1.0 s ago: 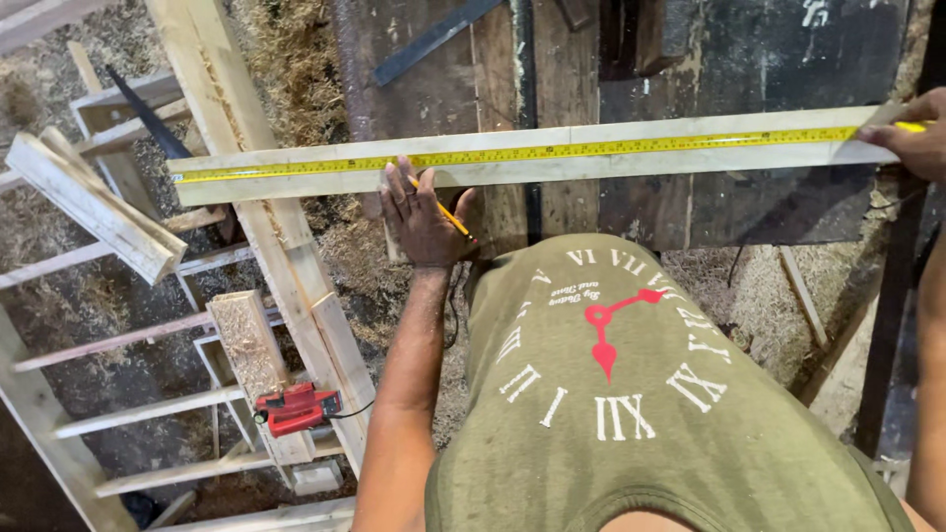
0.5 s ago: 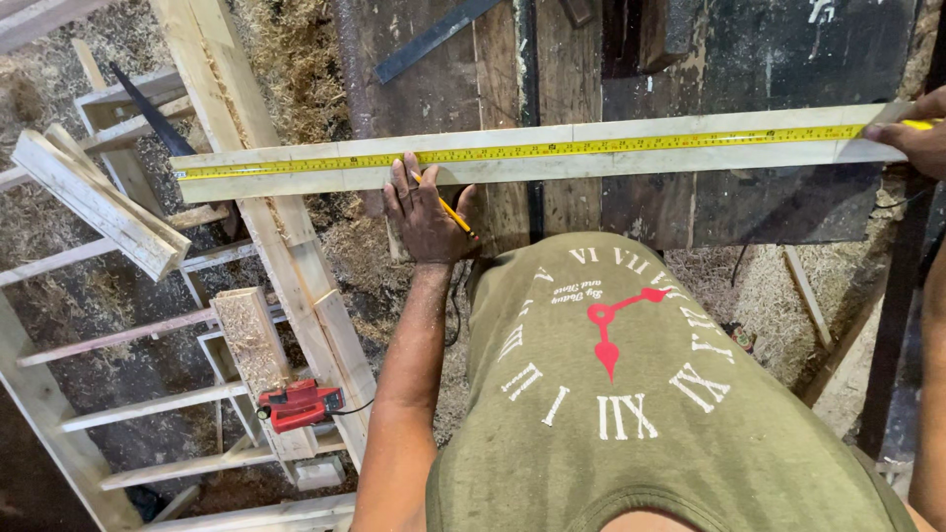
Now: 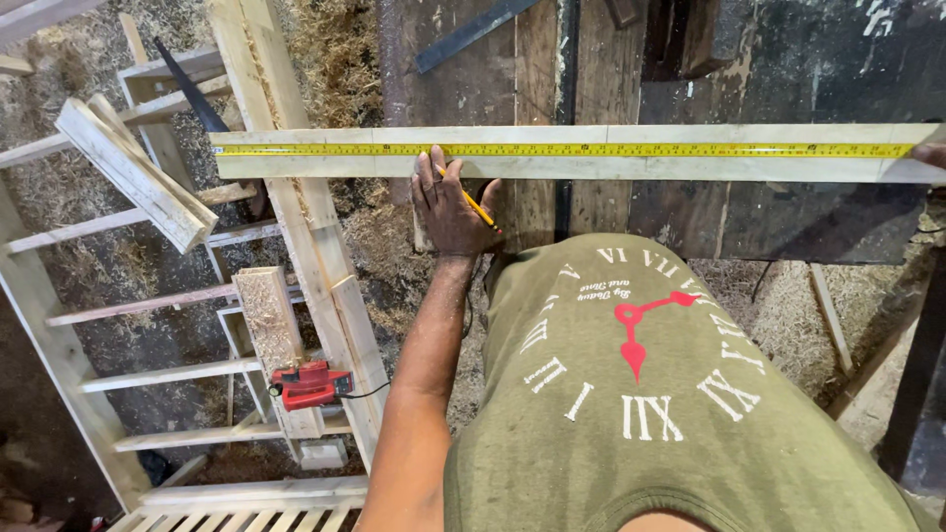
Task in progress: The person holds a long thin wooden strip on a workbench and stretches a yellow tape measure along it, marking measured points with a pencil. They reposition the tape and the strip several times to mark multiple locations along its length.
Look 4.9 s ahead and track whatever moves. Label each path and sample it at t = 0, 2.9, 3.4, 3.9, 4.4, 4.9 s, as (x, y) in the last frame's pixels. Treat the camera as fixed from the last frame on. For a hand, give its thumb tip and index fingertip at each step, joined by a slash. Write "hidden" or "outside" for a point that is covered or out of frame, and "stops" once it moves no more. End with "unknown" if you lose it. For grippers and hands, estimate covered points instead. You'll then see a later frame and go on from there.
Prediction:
yellow pencil: (471, 202) (461, 195) (498, 208) (514, 236) (522, 254) (555, 262)
yellow tape measure: hidden hidden hidden (555, 159) (557, 179) (551, 186)
left hand: (497, 182)/(455, 160) (479, 168)/(443, 153) (511, 181)/(491, 164) (529, 207)/(510, 195) (537, 229)/(520, 218) (575, 241)/(562, 229)

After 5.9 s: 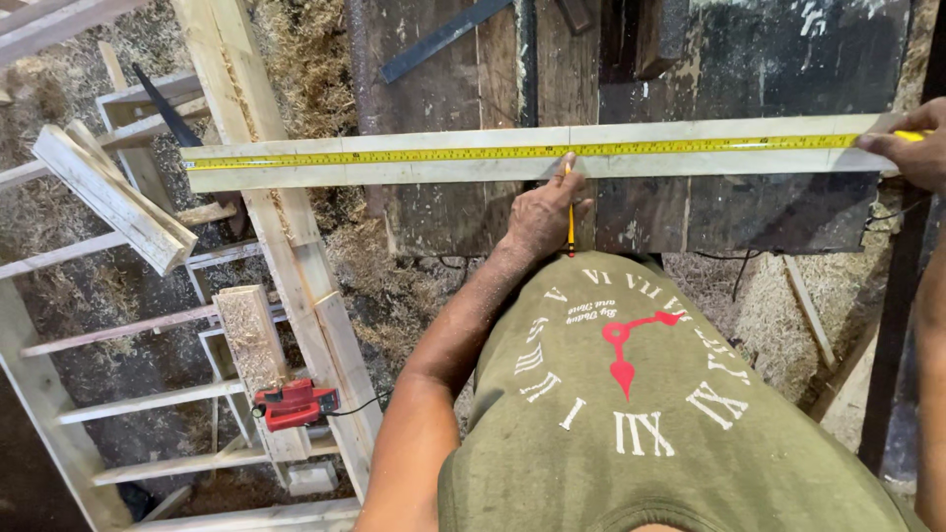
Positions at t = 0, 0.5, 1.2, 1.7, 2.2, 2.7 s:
yellow pencil: (571, 220) (582, 214) (579, 240) (581, 248) (582, 243) (571, 230)
yellow tape measure: (534, 151) (534, 148) (542, 166) (533, 177) (548, 173) (527, 161)
left hand: (588, 203)/(578, 181) (596, 200)/(583, 167) (591, 225)/(586, 194) (595, 231)/(588, 210) (593, 229)/(588, 206) (583, 217)/(573, 195)
right hand: (837, 131)/(852, 139) (831, 129)/(834, 154) (846, 156)/(882, 150) (852, 173)/(892, 166) (841, 166)/(875, 160) (811, 145)/(806, 170)

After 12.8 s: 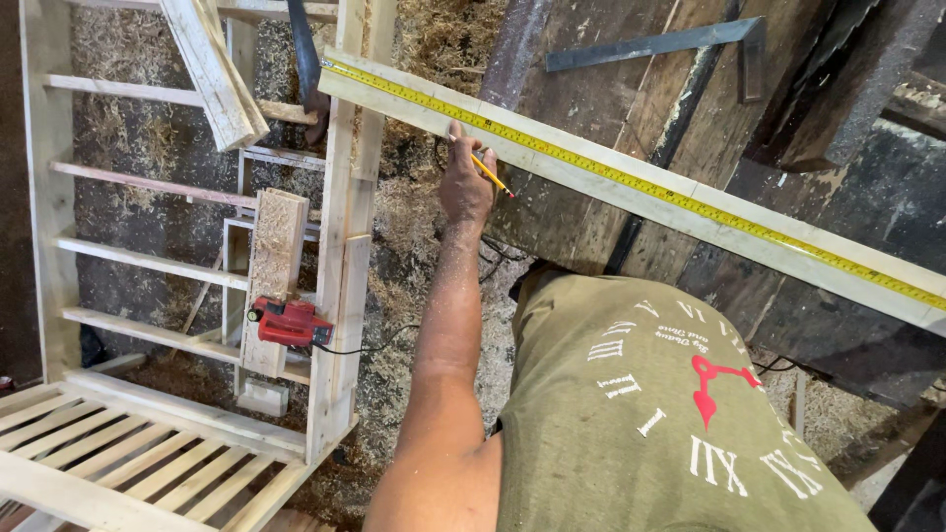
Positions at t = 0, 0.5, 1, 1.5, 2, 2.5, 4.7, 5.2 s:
yellow pencil: (488, 173) (493, 177) (496, 193) (496, 206) (505, 207) (510, 206) (505, 188) (508, 188)
left hand: (492, 149)/(476, 140) (496, 153)/(483, 146) (503, 170)/(487, 159) (504, 185)/(489, 174) (513, 188)/(491, 165) (515, 181)/(487, 146) (505, 157)/(492, 148) (504, 159)/(492, 152)

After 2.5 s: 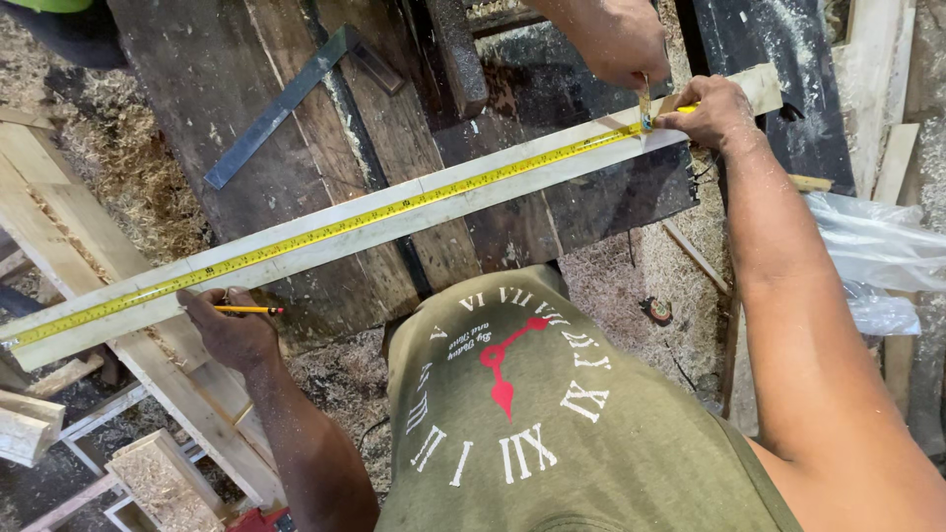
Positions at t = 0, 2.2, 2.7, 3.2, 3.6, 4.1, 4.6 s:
yellow pencil: (247, 309) (217, 303) (225, 299) (239, 300) (253, 301) stops
left hand: (232, 285)/(162, 285) (189, 280)/(165, 284) (195, 280)/(175, 284) (212, 280)/(194, 284) (228, 281)/(212, 285) stops

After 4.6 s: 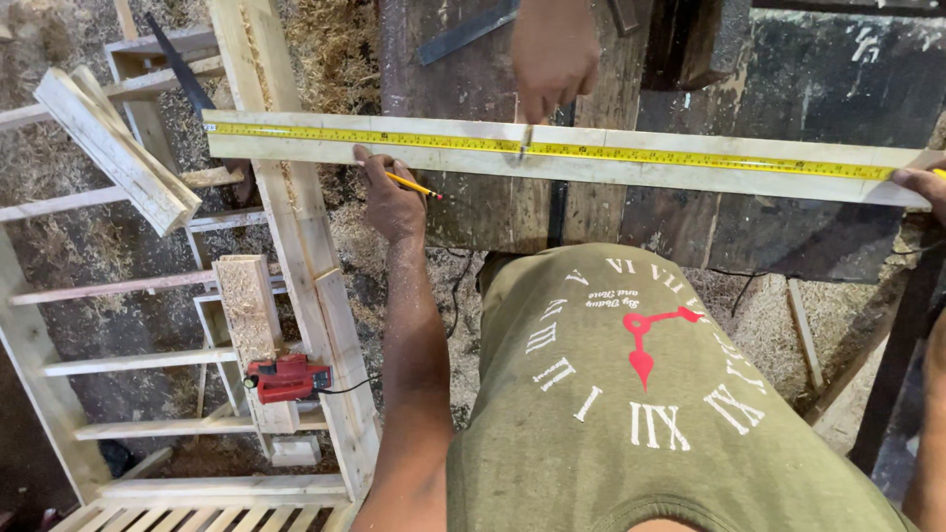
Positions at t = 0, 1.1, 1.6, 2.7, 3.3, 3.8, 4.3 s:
left hand: (398, 161)/(384, 158) (411, 173)/(366, 152) (409, 173)/(365, 152) (408, 173)/(365, 151) (409, 171)/(367, 150) (412, 170)/(383, 159) (410, 166)/(400, 164)
right hand: (866, 155)/(861, 176) (888, 190)/(935, 188) stops

